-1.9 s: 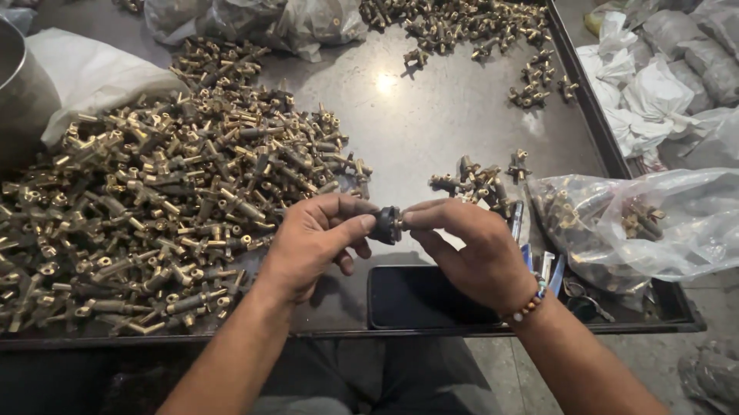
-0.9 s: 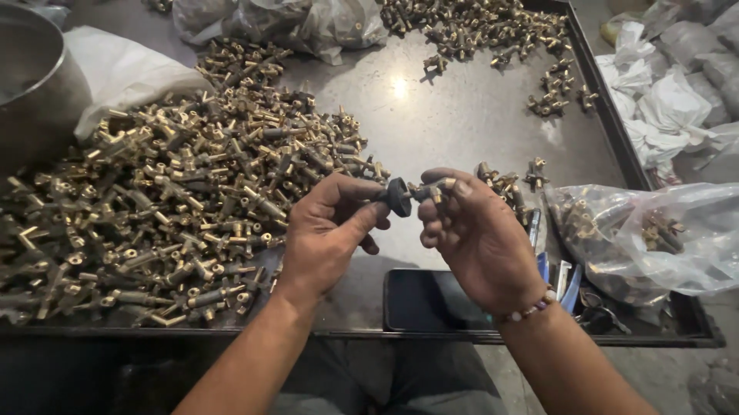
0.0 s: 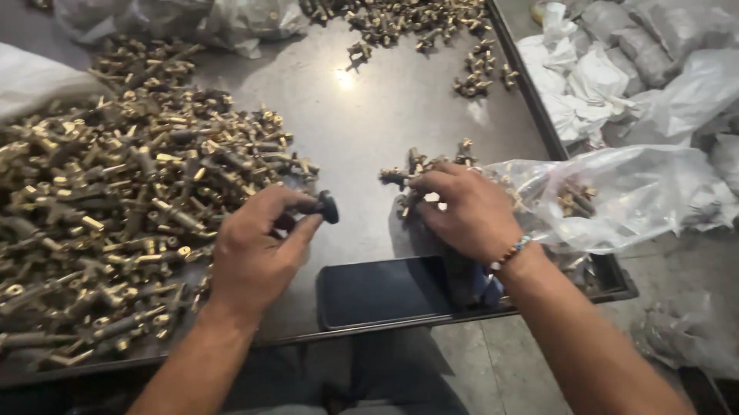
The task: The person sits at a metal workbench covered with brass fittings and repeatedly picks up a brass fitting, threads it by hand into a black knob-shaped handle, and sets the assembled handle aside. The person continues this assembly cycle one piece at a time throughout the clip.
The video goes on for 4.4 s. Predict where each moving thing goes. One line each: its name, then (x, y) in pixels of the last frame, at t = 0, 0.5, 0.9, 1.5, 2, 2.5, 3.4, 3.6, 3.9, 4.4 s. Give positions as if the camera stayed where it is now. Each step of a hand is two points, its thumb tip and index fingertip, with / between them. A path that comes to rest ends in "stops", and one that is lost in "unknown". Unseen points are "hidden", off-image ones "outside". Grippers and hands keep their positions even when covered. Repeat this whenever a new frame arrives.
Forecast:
black knob handle: (327, 207) (319, 206) (348, 217) (367, 223) (372, 230) (371, 218) (388, 234) (381, 232) (392, 233) (369, 210)
brass valve fitting: hidden (432, 206) (408, 214) (409, 224) (405, 230) (405, 222) (404, 235) (408, 233) (412, 235) hidden
left hand: (318, 220)/(308, 204) (309, 219)/(302, 202) (333, 230)/(330, 209) (353, 233)/(356, 215) (352, 243)/(362, 218) (354, 234)/(359, 210) (370, 248)/(377, 227) (363, 244)/(368, 224) (373, 244)/(375, 226) (359, 222)/(356, 206)
right hand: (425, 207)/(416, 187) (421, 210)/(435, 202) (406, 229)/(410, 221) (416, 235)/(417, 220) (413, 240)/(410, 224) (409, 232)/(408, 220) (416, 233)/(410, 235) (413, 236)/(409, 232) (418, 234)/(410, 233) (390, 161)/(388, 126)

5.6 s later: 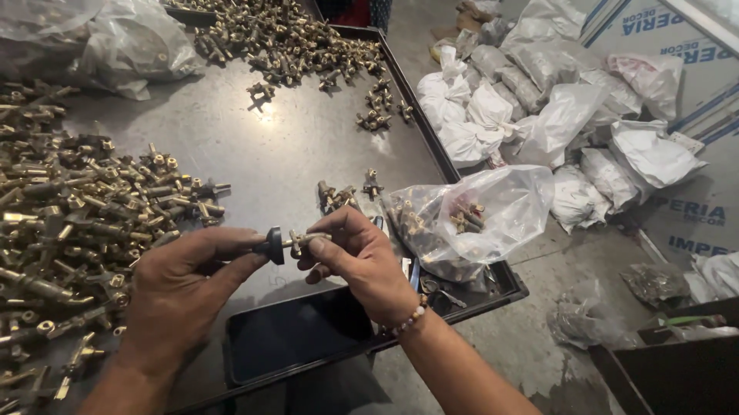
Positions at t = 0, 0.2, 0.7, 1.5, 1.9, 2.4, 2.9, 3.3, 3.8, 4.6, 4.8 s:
black knob handle: (274, 246) (276, 244) (274, 250) (281, 259) (279, 259) (284, 260) (293, 264) (288, 268) (279, 240) (271, 232) (274, 236)
brass valve fitting: (305, 242) (306, 240) (300, 247) (303, 259) (301, 260) (305, 261) (311, 263) (309, 263) (350, 224) hidden hidden
brass valve fitting: hidden hidden hidden hidden hidden hidden hidden hidden hidden (317, 204) (310, 236)
left hand: (259, 261)/(260, 241) (259, 259)/(261, 240) (257, 258)/(261, 240) (259, 271)/(260, 249) (261, 274)/(263, 250) (265, 273)/(270, 251) (269, 278)/(274, 256) (269, 275)/(274, 268) (275, 255)/(269, 245) (264, 246)/(258, 234) (263, 246)/(259, 231)
right hand: (317, 242)/(316, 233) (318, 238)/(314, 233) (310, 258)/(304, 244) (308, 259)/(302, 254) (306, 261)/(301, 255) (311, 263)/(306, 256) (320, 260)/(313, 260) (314, 270)/(309, 256) (346, 213)/(337, 204) (320, 218)/(320, 204) (314, 243)/(307, 234)

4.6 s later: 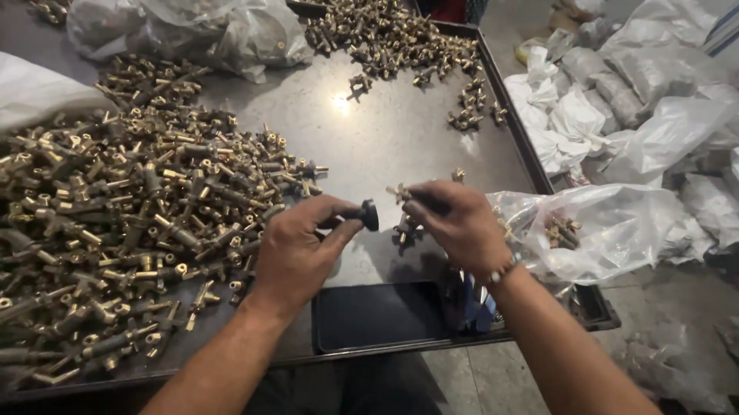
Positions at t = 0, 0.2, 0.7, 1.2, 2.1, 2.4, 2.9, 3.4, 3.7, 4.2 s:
black knob handle: (368, 216) (372, 220) (374, 240) (390, 237) (365, 215) (371, 218) (381, 231) (383, 237) (372, 217) (368, 230)
brass valve fitting: (406, 196) (399, 224) (393, 240) (410, 247) hidden hidden hidden hidden hidden hidden
brass valve fitting: hidden hidden hidden hidden (396, 209) (403, 224) (400, 236) (401, 240) (433, 216) hidden
left hand: (361, 228)/(356, 216) (361, 228)/(360, 214) (362, 237)/(367, 232) (374, 244)/(375, 230) (356, 227)/(350, 213) (359, 228)/(359, 214) (366, 238)/(366, 221) (370, 244)/(372, 228) (367, 234)/(360, 223) (360, 240)/(350, 228)
right hand: (408, 209)/(408, 196) (403, 232)/(396, 222) (398, 248)/(391, 230) (413, 236)/(416, 249) (401, 217)/(404, 201) (411, 228)/(404, 215) (404, 231)/(395, 228) (405, 232)/(400, 250) (435, 204)/(424, 217) (427, 191)/(426, 177)

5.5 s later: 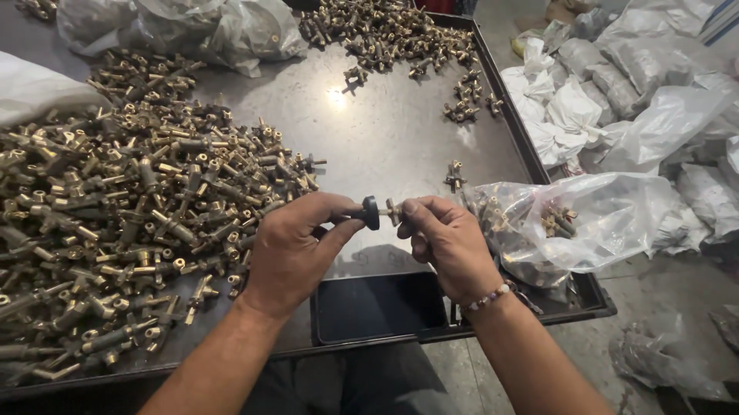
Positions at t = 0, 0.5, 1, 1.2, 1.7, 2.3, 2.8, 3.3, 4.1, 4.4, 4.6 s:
black knob handle: (369, 212) (376, 224) (377, 229) (376, 219) (364, 216) (369, 217) (373, 220) (379, 231) (363, 212) (362, 219) (363, 224)
brass valve fitting: (397, 212) (394, 223) (396, 231) (420, 211) hidden hidden hidden hidden hidden hidden hidden
brass valve fitting: hidden hidden hidden hidden hidden (412, 208) (400, 222) (400, 231) (400, 172) hidden hidden
left hand: (361, 226)/(359, 212) (363, 230)/(361, 215) (361, 238)/(364, 223) (363, 235)/(361, 218) (356, 226)/(350, 212) (358, 229)/(354, 213) (361, 231)/(360, 213) (365, 237)/(366, 222) (355, 221)/(349, 208) (351, 229)/(345, 214) (355, 234)/(345, 218)
right hand: (411, 206)/(401, 216) (398, 219)/(393, 226) (400, 224)/(396, 238) (419, 214)/(411, 225) (424, 188)/(421, 173) (415, 219)/(422, 209) (412, 219)/(399, 222) (401, 231)/(391, 227) (410, 182)/(396, 158) (431, 175)/(441, 163) (428, 212)/(452, 202)

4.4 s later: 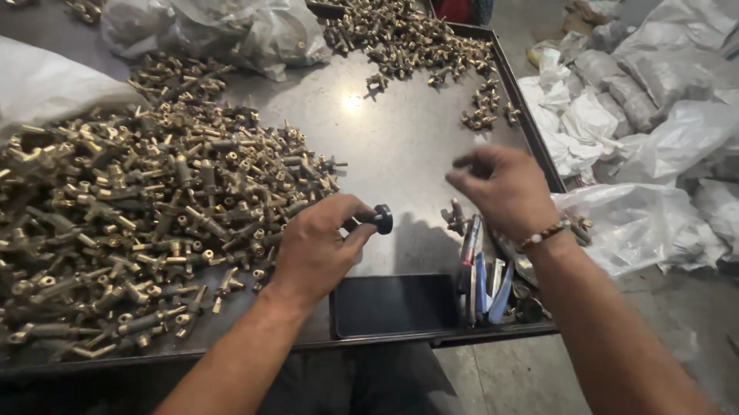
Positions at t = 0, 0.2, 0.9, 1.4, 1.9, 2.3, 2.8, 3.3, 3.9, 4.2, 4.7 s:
black knob handle: (382, 219) (383, 223) (392, 225) (390, 221) (382, 233) (395, 234) (370, 213) (375, 219) (380, 213) (379, 215) (363, 228)
brass valve fitting: (455, 217) (454, 209) (428, 218) (414, 222) (403, 233) (414, 236) hidden hidden hidden hidden hidden
brass valve fitting: (470, 177) (470, 177) (470, 177) (470, 177) (470, 177) (470, 177) (470, 177) (466, 173) (405, 213) (407, 213) (386, 225)
left hand: (371, 228)/(365, 213) (374, 233)/(365, 218) (382, 235)/(378, 218) (380, 231)/(378, 214) (370, 229)/(376, 227) (383, 239)/(383, 226) (365, 219)/(359, 209) (367, 228)/(361, 214) (371, 223)/(368, 209) (371, 225)/(368, 211) (352, 222)/(356, 225)
right hand: (449, 177)/(459, 166) (444, 215)/(468, 205) (429, 209)/(429, 198) (428, 211)/(423, 221) (405, 234)/(410, 231) (415, 223)/(416, 247) (380, 176)/(389, 137) (453, 179)/(467, 174) (420, 210)/(417, 205) (422, 213)/(420, 205) (398, 237)/(395, 235)

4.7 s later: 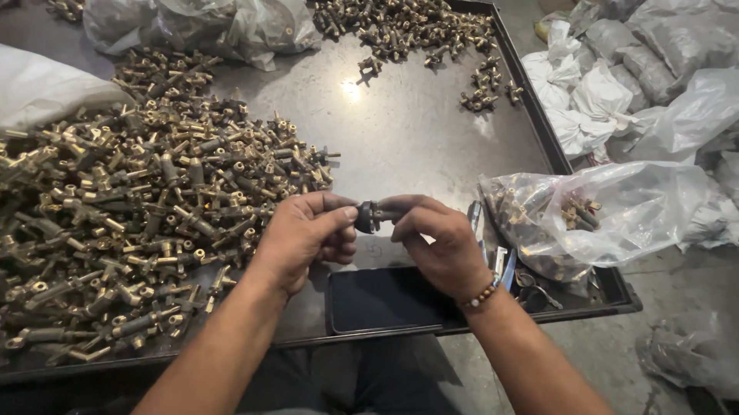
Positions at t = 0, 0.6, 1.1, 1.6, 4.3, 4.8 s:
black knob handle: (365, 217) (370, 208) (391, 224) (372, 209) hidden hidden
brass valve fitting: (387, 214) (391, 208) (411, 230) (358, 171) hidden hidden
bunch of brass fittings: (406, 27) (406, 27) (406, 27) (406, 27) (381, 46) (360, 70)
left hand: (352, 211)/(358, 213) (360, 210)/(364, 206) (381, 233)/(384, 222) (360, 218)/(352, 207) unknown
right hand: (400, 226)/(397, 224) (401, 217)/(397, 203) (415, 218)/(405, 215) (374, 166)/(369, 159) (384, 52)/(391, 36) (372, 54)/(370, 29)

